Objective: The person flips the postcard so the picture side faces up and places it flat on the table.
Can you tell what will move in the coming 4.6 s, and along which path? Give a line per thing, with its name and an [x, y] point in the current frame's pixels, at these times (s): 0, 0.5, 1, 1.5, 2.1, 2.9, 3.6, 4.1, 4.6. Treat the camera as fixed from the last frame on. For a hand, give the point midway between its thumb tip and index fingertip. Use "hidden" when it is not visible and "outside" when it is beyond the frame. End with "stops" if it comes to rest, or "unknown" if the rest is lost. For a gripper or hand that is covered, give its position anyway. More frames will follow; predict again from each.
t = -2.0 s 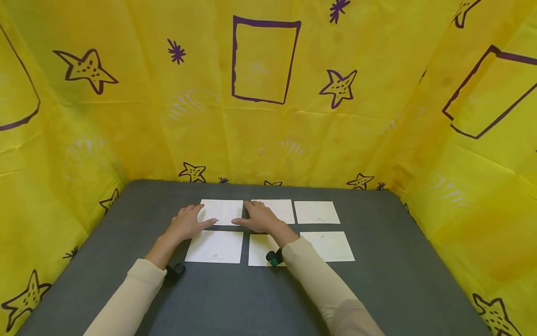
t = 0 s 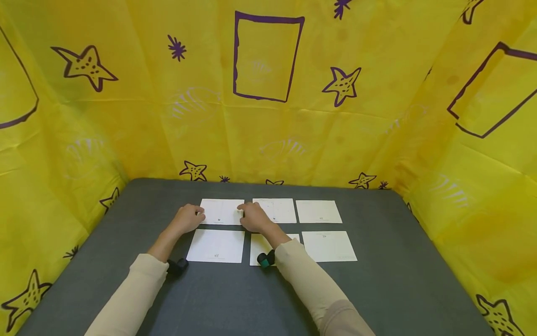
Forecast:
blue and white postcard with large Chinese characters: [221, 212] [222, 213] [222, 212] [224, 210] [223, 207] [224, 204] [225, 202] stops
left hand: [198, 215] [193, 216] [194, 216] [196, 213] [197, 210] [195, 204] [195, 202] stops
right hand: [236, 215] [240, 215] [242, 212] [243, 211] [243, 209] [245, 206] [246, 204] stops

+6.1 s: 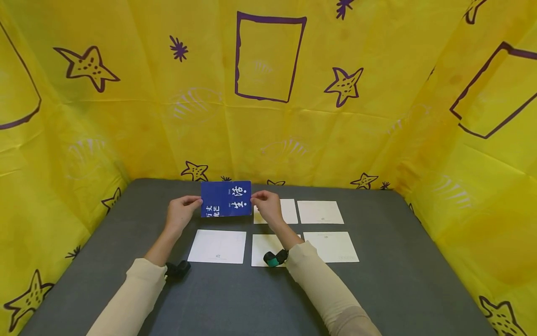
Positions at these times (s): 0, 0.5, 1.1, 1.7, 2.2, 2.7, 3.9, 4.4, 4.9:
blue and white postcard with large Chinese characters: [227, 199] [226, 200] [226, 201] [225, 205] [225, 208] stops
left hand: [196, 200] [196, 200] [196, 200] [197, 205] [198, 208] [199, 208] [197, 213] [197, 212] [209, 209]
right hand: [247, 199] [247, 200] [246, 203] [244, 209] stops

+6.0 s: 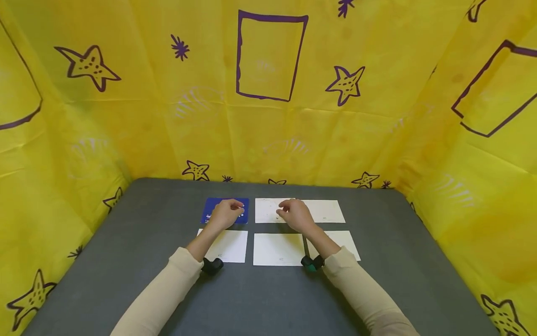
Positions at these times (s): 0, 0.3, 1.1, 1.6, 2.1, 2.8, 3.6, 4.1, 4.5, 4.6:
left hand: [239, 209] [246, 211] [256, 214] [257, 214] [256, 214] [256, 216] [251, 214] stops
right hand: [274, 211] [279, 212] [290, 216] [288, 216] [288, 220] [289, 214] [294, 214] stops

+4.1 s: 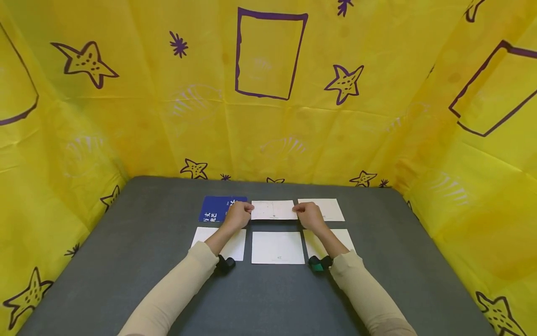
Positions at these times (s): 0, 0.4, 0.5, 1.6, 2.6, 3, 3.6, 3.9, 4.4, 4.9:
left hand: [248, 213] [248, 213] [248, 213] [249, 207] [249, 202] [250, 201] [249, 201] [249, 200] [249, 197] [248, 195]
right hand: [292, 213] [293, 211] [293, 211] [295, 206] [297, 202] stops

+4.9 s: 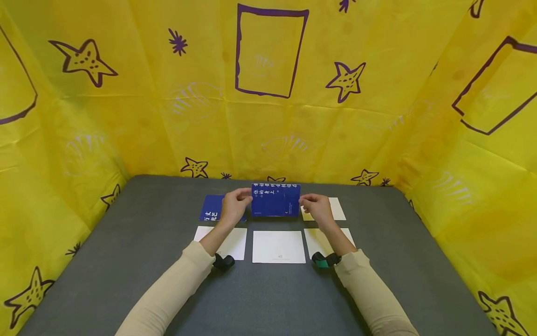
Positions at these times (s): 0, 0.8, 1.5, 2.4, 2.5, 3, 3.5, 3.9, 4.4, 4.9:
left hand: [248, 194] [248, 197] [248, 199] [250, 203] [250, 204] stops
right hand: [297, 200] [297, 200] [295, 202] [295, 206] [295, 206] [294, 209] [293, 211] stops

